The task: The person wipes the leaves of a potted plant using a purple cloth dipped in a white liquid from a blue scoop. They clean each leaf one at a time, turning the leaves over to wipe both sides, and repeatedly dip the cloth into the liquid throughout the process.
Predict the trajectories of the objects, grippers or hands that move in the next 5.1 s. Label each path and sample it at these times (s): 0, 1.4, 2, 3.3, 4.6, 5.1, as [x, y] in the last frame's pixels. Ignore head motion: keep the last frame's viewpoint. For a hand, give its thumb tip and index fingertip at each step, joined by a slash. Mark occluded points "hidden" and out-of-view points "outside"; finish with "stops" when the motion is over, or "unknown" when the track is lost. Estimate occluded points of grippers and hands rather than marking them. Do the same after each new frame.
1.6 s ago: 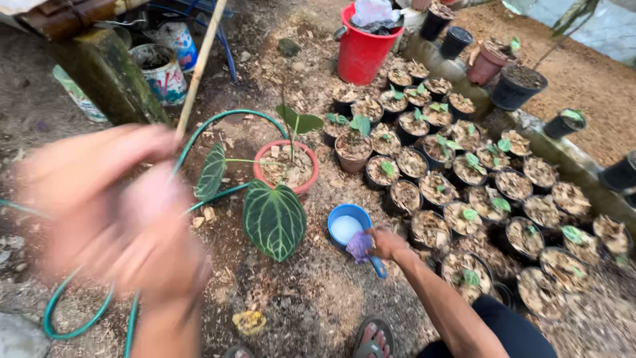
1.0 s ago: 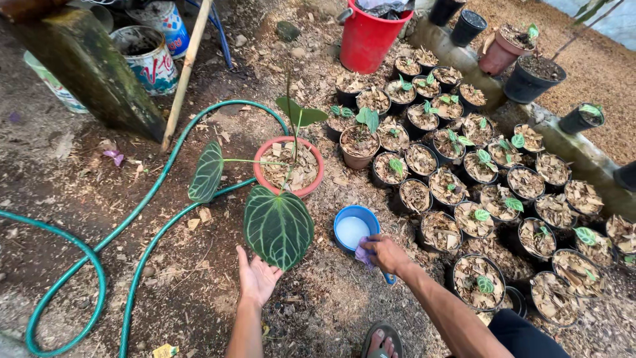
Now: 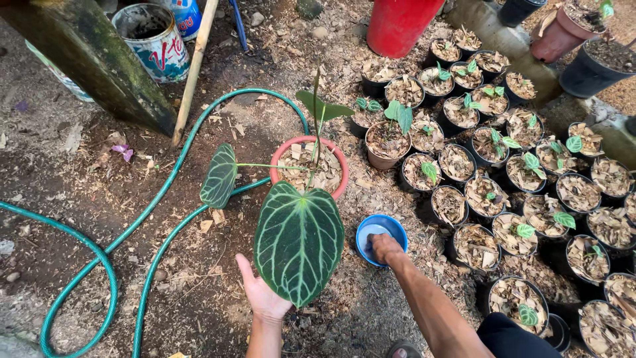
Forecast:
purple cloth: [369, 245] [385, 260] [355, 214] [256, 270] [235, 227] [250, 196]
large white-veined leaf of the potted plant: [298, 242] [291, 247] [285, 254] [290, 240] [284, 248] [273, 255]
left hand: [234, 253]/[285, 234] [248, 253]/[274, 241] [242, 251]/[267, 243] [246, 240]/[266, 234] [248, 236]/[263, 222] [236, 242]/[252, 232]
right hand: [364, 244]/[358, 237] [371, 250]/[365, 246] [358, 213]/[352, 195] [274, 282]/[253, 272] [247, 232]/[234, 223] [252, 209]/[244, 199]

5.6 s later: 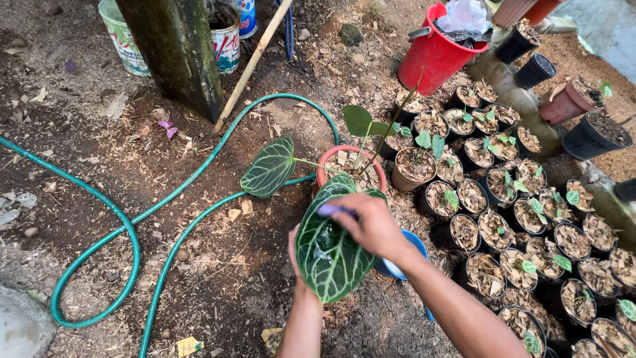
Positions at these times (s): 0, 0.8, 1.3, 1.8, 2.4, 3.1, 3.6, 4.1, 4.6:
purple cloth: [332, 210] [384, 212] [388, 198] [360, 211] [358, 227] [370, 239] [394, 214] [398, 199] [368, 245]
large white-veined leaf of the potted plant: [338, 241] [364, 253] [379, 251] [388, 243] [380, 242] [380, 240] [371, 235] [374, 234] [378, 236]
left hand: [300, 223]/[322, 220] [371, 218]/[369, 208] [373, 200]/[377, 193] [343, 188]/[373, 195] [320, 183]/[358, 185] [317, 180]/[360, 182] [315, 192]/[353, 195] [338, 209]/[370, 208] [339, 208]/[373, 216]
right hand: [334, 218]/[325, 209] [382, 218]/[377, 206] [388, 203]/[384, 190] [367, 223]/[361, 208] [364, 227]/[356, 212] [376, 240]/[364, 231] [399, 215]/[391, 208] [402, 212]/[402, 198] [375, 260]/[365, 251]

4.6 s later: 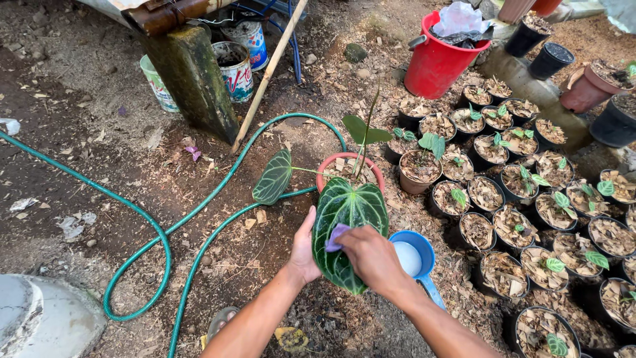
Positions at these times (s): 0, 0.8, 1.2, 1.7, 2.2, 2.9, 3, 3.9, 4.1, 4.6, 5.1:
purple cloth: [337, 237] [343, 222] [326, 230] [333, 238] [321, 256] [367, 210] [369, 210] [375, 212] [376, 204] [375, 206] [392, 242]
large white-veined leaf of the potted plant: [350, 230] [334, 224] [340, 216] [338, 217] [340, 218] [336, 226] [339, 227] [336, 235] [347, 235] [349, 235] [358, 229]
left hand: [312, 206]/[345, 212] [285, 210]/[332, 210] [292, 208]/[332, 208] [290, 204]/[329, 204] [290, 206]/[328, 206] [303, 214]/[332, 211] [307, 215]/[335, 212] [383, 236]/[372, 200] [375, 217]/[370, 193] [373, 212]/[368, 190] [389, 245]/[391, 220]
right hand: [344, 249]/[335, 241] [349, 218]/[346, 206] [332, 241]/[325, 232] [337, 242]/[329, 230] [321, 269]/[315, 255] [368, 211]/[367, 197] [371, 211]/[370, 197] [378, 207]/[371, 200] [388, 205]/[381, 193] [387, 207]/[373, 199] [395, 201]/[383, 199]

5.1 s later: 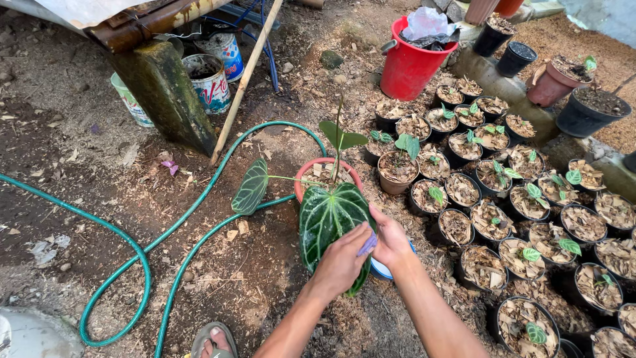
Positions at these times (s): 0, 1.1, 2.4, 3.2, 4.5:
purple cloth: [368, 244] [346, 209] [354, 208] [357, 227] [312, 213]
large white-veined leaf of the potted plant: [335, 233] [341, 240] [340, 242] [342, 242] [328, 253]
left hand: [365, 247]/[366, 222] [342, 223]/[344, 198] [349, 225]/[358, 203] [356, 243]/[360, 216] [311, 218]/[315, 201]
right hand: [369, 203]/[358, 201] [373, 205]/[359, 201] [374, 206]/[363, 204] [376, 204]/[364, 200] [354, 246]/[350, 220]

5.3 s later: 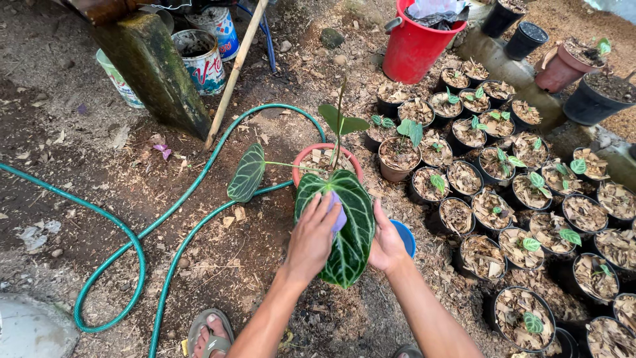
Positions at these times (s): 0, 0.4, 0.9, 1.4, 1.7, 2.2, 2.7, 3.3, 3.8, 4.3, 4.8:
purple cloth: [337, 212] [372, 263] [360, 207] [367, 237] [359, 213] [326, 190] [328, 245] [316, 224] [358, 284] [357, 232] [373, 208]
large white-veined leaf of the potted plant: [337, 228] [341, 222] [339, 224] [342, 222] [343, 226] [345, 226] [344, 221] [347, 221] [345, 221] [299, 227] [304, 233]
left hand: [328, 227]/[338, 201] [358, 267]/[375, 246] [350, 221]/[361, 197] [356, 248]/[372, 226] [349, 223]/[363, 203] [323, 206]/[336, 184] [309, 255]/[334, 236] [297, 236]/[316, 215] [343, 291]/[367, 273] [359, 234]/[364, 219] [370, 252]/[330, 214]
right hand: [378, 199]/[348, 201] [381, 196]/[356, 197] [379, 195]/[355, 195] [381, 192]/[360, 193] [382, 193]/[360, 191] [377, 193]/[361, 189] [381, 190]/[362, 188] [382, 190]/[363, 188] [381, 190]/[361, 188] [387, 206]/[371, 182] [384, 204]/[379, 197]

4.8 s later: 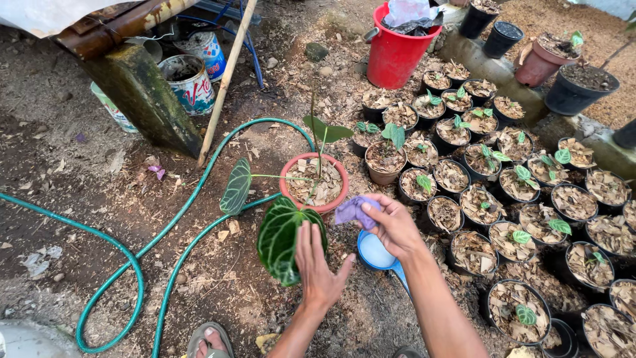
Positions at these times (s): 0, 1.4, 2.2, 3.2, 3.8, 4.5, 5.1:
purple cloth: [355, 211] [373, 241] [384, 239] [306, 211] [315, 199] [307, 195] [289, 206]
large white-veined leaf of the potted plant: [289, 240] [288, 223] [291, 227] [298, 239] [293, 238] [295, 240] [300, 243]
left hand: [355, 254]/[312, 219] [295, 217]/[293, 206] [289, 219]/[293, 211] [285, 223]/[296, 211] [274, 220]/[293, 213] [276, 221]/[291, 212] [279, 222]/[291, 208]
right hand: [364, 207]/[360, 199] [368, 245]/[368, 245] [374, 242]/[370, 238] [307, 218]/[302, 197] [311, 208]/[309, 189] [302, 194]/[298, 177] [305, 217]/[287, 202]

